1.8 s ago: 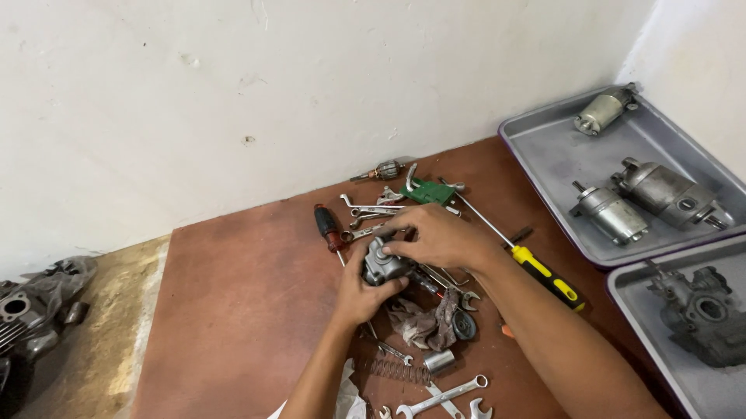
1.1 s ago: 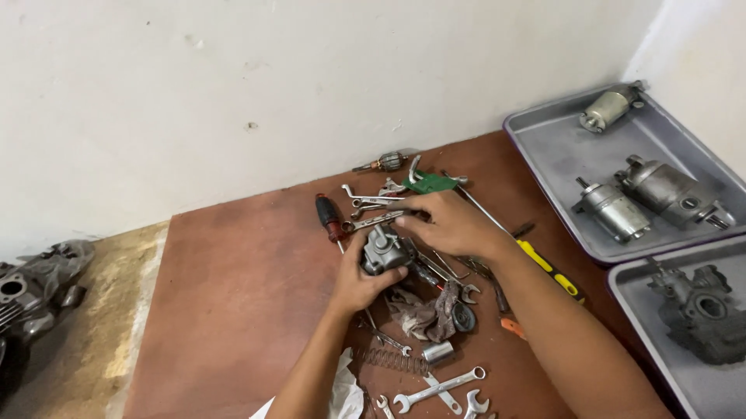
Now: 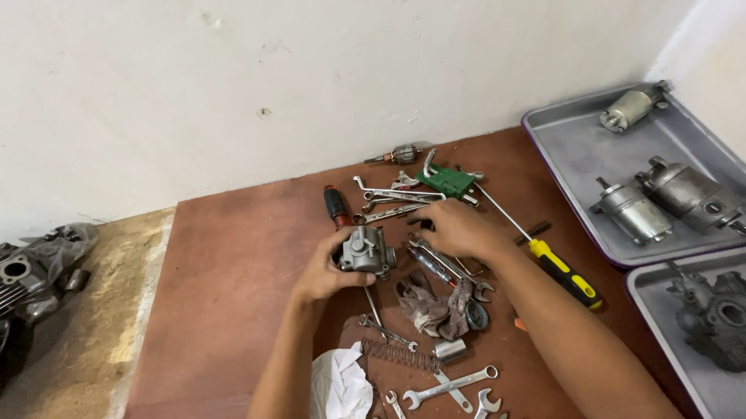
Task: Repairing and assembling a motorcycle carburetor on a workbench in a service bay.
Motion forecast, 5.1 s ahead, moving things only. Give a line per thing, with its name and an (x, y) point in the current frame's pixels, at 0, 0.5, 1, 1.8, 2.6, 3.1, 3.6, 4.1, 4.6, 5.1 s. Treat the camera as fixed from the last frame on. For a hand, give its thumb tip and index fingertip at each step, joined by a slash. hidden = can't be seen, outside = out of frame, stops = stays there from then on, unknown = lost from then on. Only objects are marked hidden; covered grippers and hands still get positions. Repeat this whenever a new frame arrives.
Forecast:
right hand: (422, 239)/(414, 227) (431, 222)/(417, 216) (416, 238)/(412, 232) (396, 266)/(392, 263) (399, 267)/(390, 261) (395, 272)/(394, 259) (394, 271)/(392, 262) (395, 269)/(396, 260) stops

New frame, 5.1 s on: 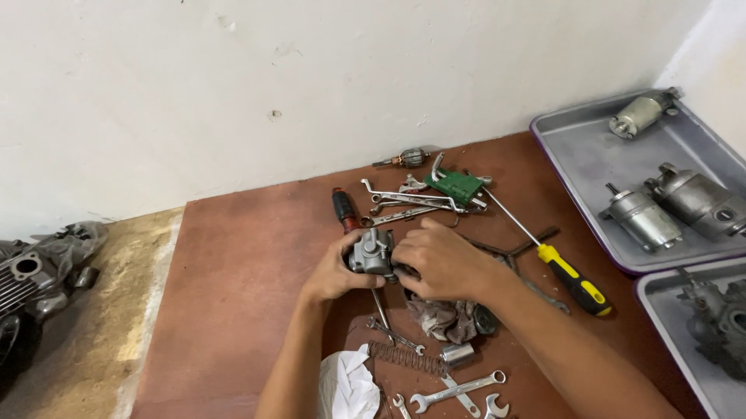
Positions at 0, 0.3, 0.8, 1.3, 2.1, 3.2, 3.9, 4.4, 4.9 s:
gray metal carburetor: (371, 254) (369, 254) (375, 254) (370, 255) (371, 259) (369, 256) (326, 232) stops
red and black screwdriver: (351, 226) (351, 226) (351, 226) (351, 226) (340, 213) (437, 117) (397, 107) (364, 98) (346, 99)
left hand: (386, 288)/(381, 241) (386, 288)/(381, 241) (385, 287)/(380, 240) (383, 290)/(379, 242) (382, 293)/(379, 245) (385, 290)/(376, 246) (357, 246)/(328, 221) (344, 245)/(322, 218) (344, 244)/(325, 220)
right hand: (398, 274)/(404, 268) (397, 272)/(401, 263) (419, 248)/(415, 243) (378, 219)/(382, 216) (325, 220)/(352, 218) (462, 101)/(452, 103) (415, 91)/(404, 80) (378, 86)/(358, 60) (358, 93)/(338, 68)

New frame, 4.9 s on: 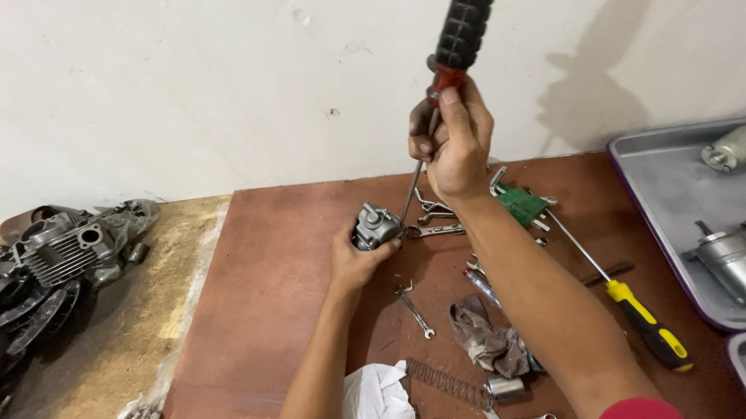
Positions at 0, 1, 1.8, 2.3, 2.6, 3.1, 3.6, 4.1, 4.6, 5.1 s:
red and black screwdriver: (439, 97) (399, 121) (371, 134) (376, 137) (364, 141) (378, 145) (375, 137) (390, 130) (381, 136) (381, 130)
right hand: (446, 92)/(427, 64) (383, 155)/(392, 150) (374, 174)/(376, 168) (376, 180)/(382, 168) (374, 179)/(370, 167) (377, 185)/(381, 176) (375, 180)/(377, 168) (379, 179)/(377, 162) (379, 185)/(374, 178) (380, 183)/(384, 170)

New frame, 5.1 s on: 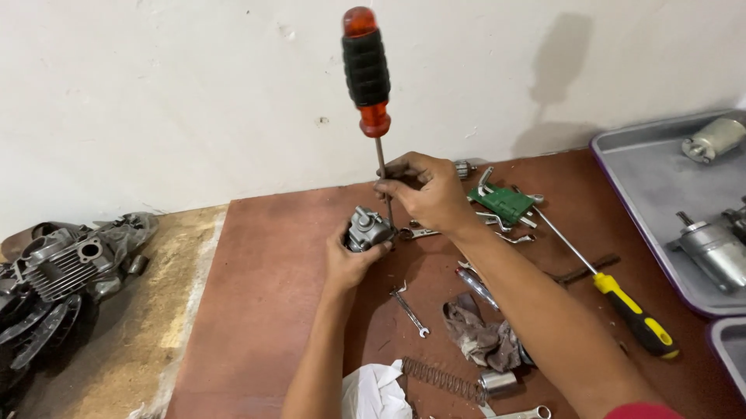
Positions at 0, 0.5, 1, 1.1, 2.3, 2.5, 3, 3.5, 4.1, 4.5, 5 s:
right hand: (377, 186)/(381, 173) (373, 193)/(380, 178) (373, 192)/(378, 181) (378, 190)/(377, 182) (375, 192)/(375, 189) (379, 186)/(385, 185) (375, 195)/(378, 192) (374, 197)/(382, 191) (374, 194)/(381, 192) (376, 190)/(378, 185) (373, 192)/(389, 190)

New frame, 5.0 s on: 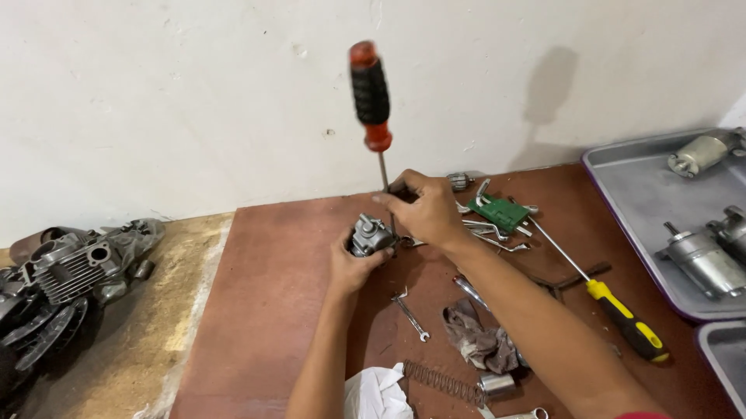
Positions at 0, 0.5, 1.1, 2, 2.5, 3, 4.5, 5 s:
gray metal carburetor: (372, 236) (372, 237) (372, 238) (378, 238) (379, 238) (375, 235) (388, 246) (398, 243)
red and black screwdriver: (379, 149) (428, 165) (475, 175) (429, 322) (417, 343) stops
left hand: (401, 254)/(378, 235) (399, 254)/(377, 235) (400, 258)/(377, 231) (398, 265)/(377, 240) (399, 265)/(378, 241) (396, 262)/(376, 239) (406, 270)/(370, 223) (411, 265)/(378, 229)
right hand: (375, 199)/(390, 198) (375, 161)/(412, 104) (424, 162)/(425, 144) (444, 312)/(436, 309) (435, 328)/(433, 324) (464, 239)/(466, 236) (373, 230)/(361, 223) (382, 227)/(370, 228)

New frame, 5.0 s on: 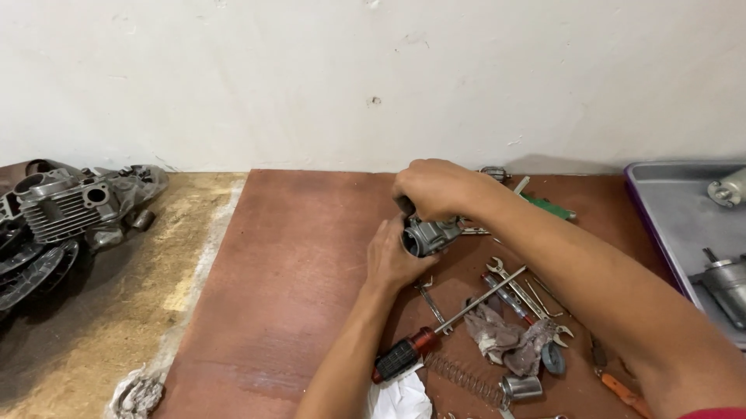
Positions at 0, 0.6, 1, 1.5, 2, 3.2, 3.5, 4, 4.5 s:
gray metal carburetor: (429, 233) (423, 230) (424, 229) (421, 227) (412, 216) stops
red and black screwdriver: (434, 333) (434, 333) (434, 333) (434, 333) (435, 332) (466, 75) (464, 78) (458, 84) (442, 92)
left hand: (441, 256)/(410, 215) (436, 254)/(407, 215) (435, 253)/(407, 217) (432, 252)/(404, 220) (431, 238)/(404, 219) stops
right hand: (425, 214)/(410, 212) (418, 210)/(409, 205) (415, 210)/(405, 204) (414, 195)/(402, 189) (469, 333)/(454, 319) (450, 116)/(434, 107) (448, 114)/(431, 108) (442, 121)/(425, 116) (418, 131)/(414, 134)

